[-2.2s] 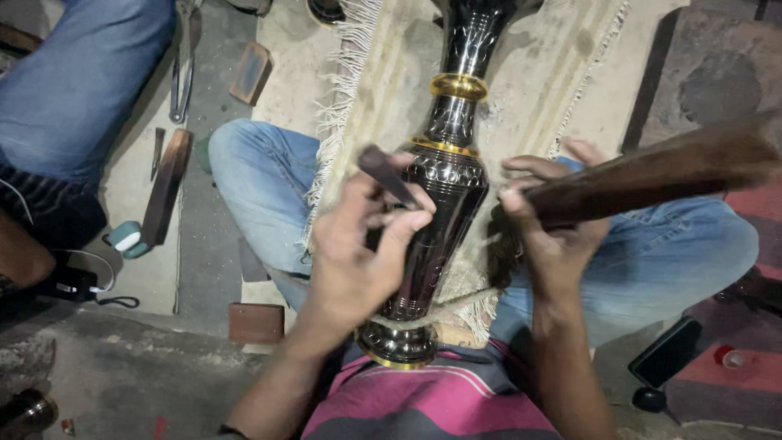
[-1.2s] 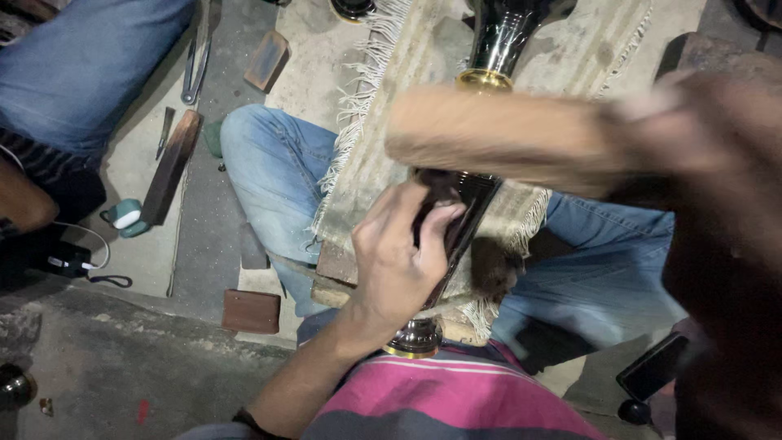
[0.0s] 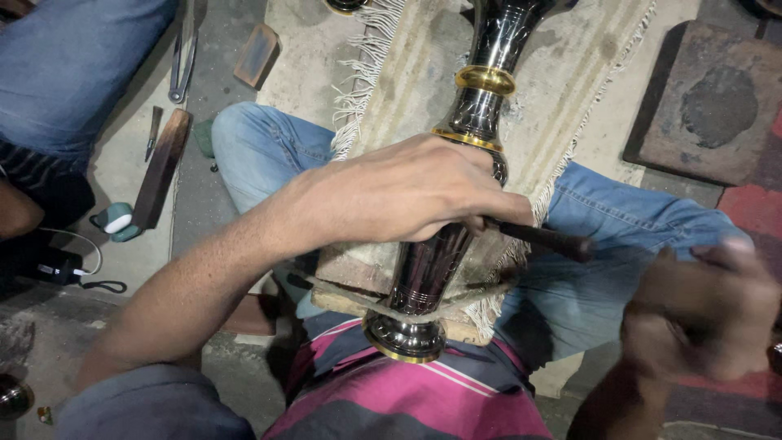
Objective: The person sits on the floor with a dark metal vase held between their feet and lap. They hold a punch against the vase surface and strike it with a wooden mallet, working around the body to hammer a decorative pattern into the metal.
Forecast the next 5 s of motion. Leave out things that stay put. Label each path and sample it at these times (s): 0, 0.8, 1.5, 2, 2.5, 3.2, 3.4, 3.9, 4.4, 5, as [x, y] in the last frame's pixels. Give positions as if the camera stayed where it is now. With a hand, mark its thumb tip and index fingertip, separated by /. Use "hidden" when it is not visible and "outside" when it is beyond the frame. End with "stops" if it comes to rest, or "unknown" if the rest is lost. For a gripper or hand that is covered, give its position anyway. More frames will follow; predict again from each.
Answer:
dark metal punch: [534, 236] [414, 184] [568, 223] [550, 257] [540, 271] [536, 277] [534, 273] [545, 252] [547, 216] [527, 198]
wooden mallet stick: [690, 299] [603, 163] [639, 279] [620, 302] [599, 307] [587, 303] [613, 325] [657, 304] [646, 237] [699, 206]
left hand: [463, 209]/[523, 209] [433, 208]/[433, 200] [503, 208]/[552, 198] [513, 219]/[554, 236] [505, 228]/[559, 258] [499, 224]/[544, 252] [507, 222]/[535, 241] [497, 206]/[546, 214] [479, 215]/[515, 198] [478, 214]/[502, 187]
right hand: [667, 267]/[748, 253] [658, 195]/[696, 112] [554, 275]/[585, 263] [541, 255]/[579, 254] [555, 238]/[590, 246] [565, 248]/[600, 254] [578, 258]/[640, 258] [578, 255]/[616, 248] [621, 255]/[658, 230] [621, 228]/[649, 210]

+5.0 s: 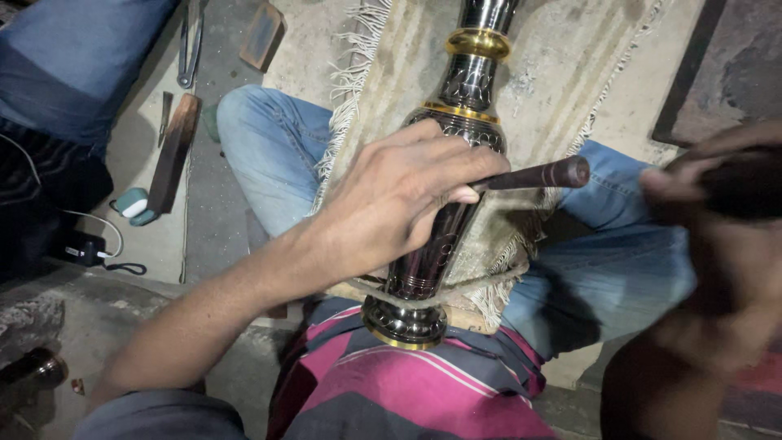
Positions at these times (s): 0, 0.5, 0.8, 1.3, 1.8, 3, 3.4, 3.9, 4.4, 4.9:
dark metal punch: [528, 177] [435, 119] [455, 147] [445, 165] [521, 148] [542, 244] [523, 262] [509, 275] [564, 133] [514, 230]
wooden mallet stick: [733, 186] [652, 146] [687, 100] [577, 95] [768, 95] [703, 310] [693, 335] [657, 331] [681, 331] [702, 311]
left hand: [475, 195]/[500, 165] [440, 178]/[447, 123] [459, 180]/[444, 153] [455, 178]/[436, 160] [479, 184]/[494, 145] [474, 197]/[530, 212] [481, 220]/[529, 234] [462, 218]/[504, 239] [481, 163]/[515, 133] [448, 198]/[503, 205]
right hand: [641, 211]/[673, 191] [638, 195]/[669, 172] [643, 173]/[669, 131] [651, 127]/[682, 86] [654, 127]/[689, 96] [600, 256]/[652, 259] [591, 253]/[639, 262] [609, 249]/[643, 259] [605, 262]/[696, 255] [594, 250]/[647, 237]

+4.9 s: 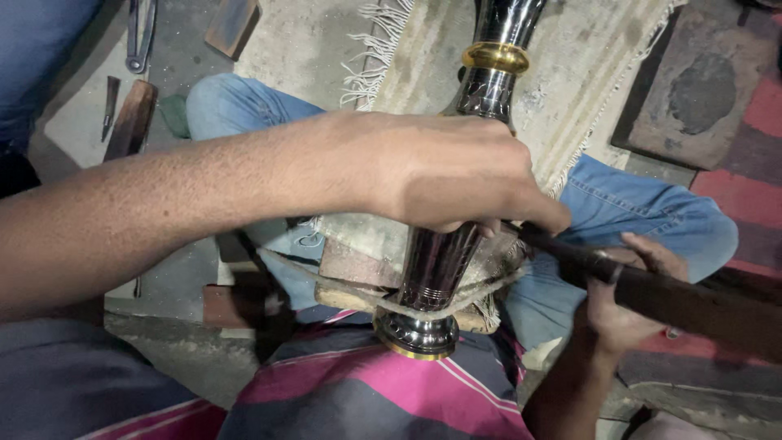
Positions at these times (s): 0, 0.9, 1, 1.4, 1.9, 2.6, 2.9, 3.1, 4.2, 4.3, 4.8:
dark metal punch: [557, 248] [540, 279] [537, 277] [538, 262] [515, 205] [428, 158] [394, 166] [392, 166] [531, 185] [537, 193] [541, 209]
wooden mallet stick: [690, 308] [694, 354] [627, 314] [683, 284] [681, 160] [499, 58] [370, 26] [372, 53] [738, 113] [744, 118] [763, 189]
left hand: [488, 216]/[544, 223] [490, 230]/[510, 243] [504, 239]/[539, 252] [474, 216]/[530, 230] [448, 206]/[497, 186] [439, 196]/[438, 176] [434, 198]/[425, 184] [436, 199]/[427, 185] [464, 207]/[509, 174] [470, 216]/[521, 182] [477, 222]/[525, 191]
right hand: [594, 255]/[640, 243] [630, 270]/[699, 273] [620, 256]/[679, 260] [664, 246]/[689, 231] [644, 210]/[686, 179] [624, 112]/[608, 48] [558, 120]/[519, 15] [586, 82]/outside [671, 123]/[709, 102] [668, 169]/[697, 119] [664, 196]/[711, 183]

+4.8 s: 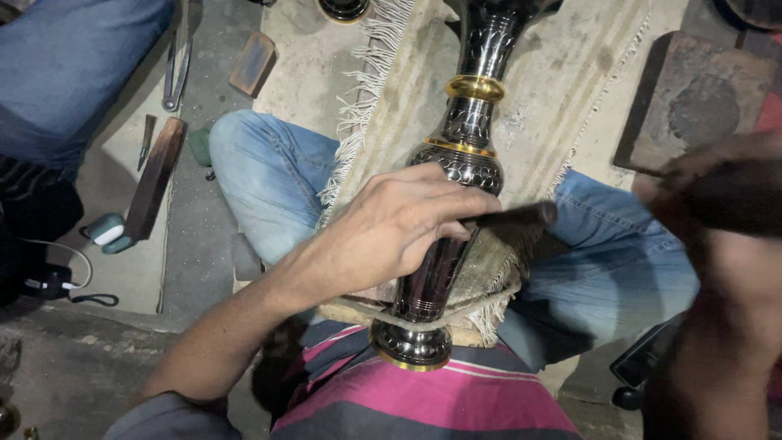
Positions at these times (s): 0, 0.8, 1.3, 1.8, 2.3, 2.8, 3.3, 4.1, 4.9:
dark metal punch: [508, 219] [505, 272] [424, 170] [415, 181] [434, 185] [500, 194] [529, 228] [516, 271] [434, 183]
wooden mallet stick: [731, 198] [662, 280] [684, 251] [492, 117] [467, 46] [599, 142] [719, 221] [612, 270] [602, 94]
left hand: [453, 232]/[491, 202] [444, 247]/[499, 248] [435, 213]/[438, 170] [445, 213]/[423, 183] [446, 215]/[433, 191] [469, 225]/[486, 192] [479, 244]/[513, 220] [455, 237]/[513, 250] [438, 214]/[435, 184]
right hand: [640, 208]/[681, 194] [649, 235]/[667, 249] [554, 235]/[599, 221] [572, 163]/[585, 103] [628, 152]/[613, 87] [649, 194]/[658, 142] [625, 227]/[654, 209] [592, 262]/[621, 253] [566, 163]/outside

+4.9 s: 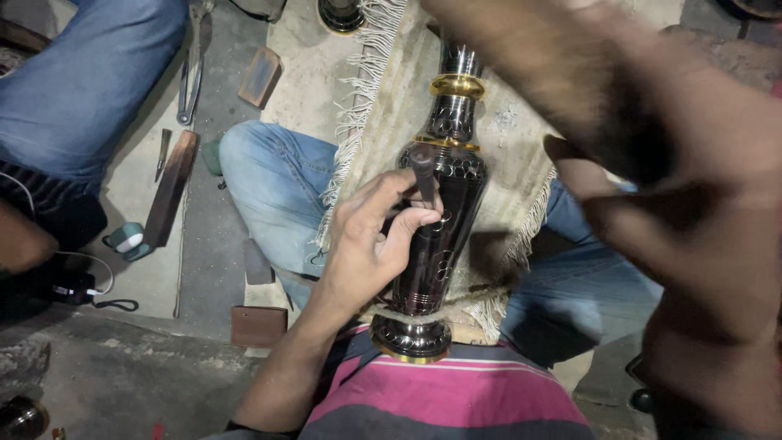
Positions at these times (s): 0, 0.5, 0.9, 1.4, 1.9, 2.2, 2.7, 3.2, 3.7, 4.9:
dark metal punch: [424, 177] [397, 191] [391, 210] [385, 145] [547, 226] [544, 236] [537, 245] [536, 250] [532, 243] [499, 178]
wooden mallet stick: [556, 79] [427, 123] [441, 159] [659, 186] [642, 274] [627, 286] [659, 316] [652, 328] [659, 299] [674, 147]
left hand: [429, 208]/[424, 179] [419, 212]/[413, 204] [421, 220]/[402, 213] [418, 176]/[406, 152] [495, 211]/[548, 210] [495, 215]/[529, 216] [488, 218]/[539, 227] [499, 210]/[550, 226] [472, 203]/[538, 217] [467, 205]/[482, 177]
right hand: [532, 146]/outside [589, 165]/[504, 94] [544, 166]/[476, 102] [554, 206]/[618, 154] [576, 262]/[604, 256] [579, 254]/[608, 259] [587, 255]/[643, 256] [581, 250]/[665, 260] [586, 241]/[650, 239] [644, 174]/[683, 126]

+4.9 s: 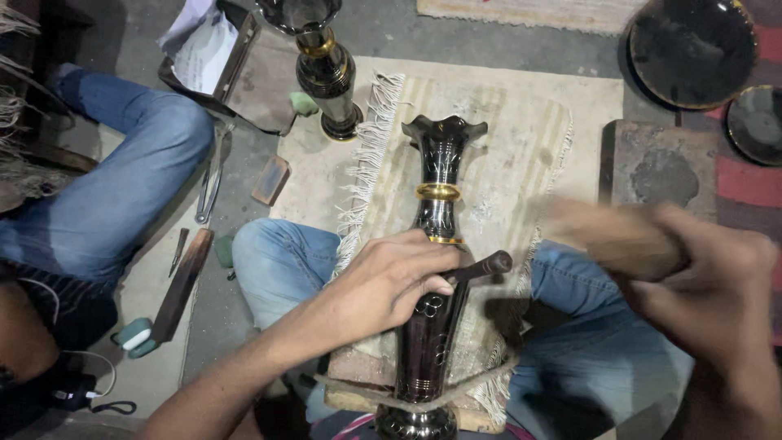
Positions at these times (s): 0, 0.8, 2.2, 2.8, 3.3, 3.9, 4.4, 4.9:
dark metal punch: [475, 269] [438, 258] [387, 265] [370, 164] [366, 168] [356, 188] [425, 220] [528, 255]
wooden mallet stick: [617, 236] [529, 220] [475, 222] [486, 232] [493, 243] [570, 247] [619, 253] [615, 286]
left hand: [451, 293]/[461, 268] [432, 279]/[431, 254] [409, 285]/[406, 272] [405, 176]/[395, 164] [402, 173]/[391, 159] [402, 217]/[389, 200] [434, 267]/[436, 224] [492, 280]/[512, 247]
right hand: [599, 258]/[619, 219] [603, 204]/[589, 169] [523, 259]/[513, 212] [455, 277]/[465, 250] [455, 291]/[471, 244] [506, 280]/[524, 249] [523, 295]/[543, 280] [568, 329]/[589, 332]

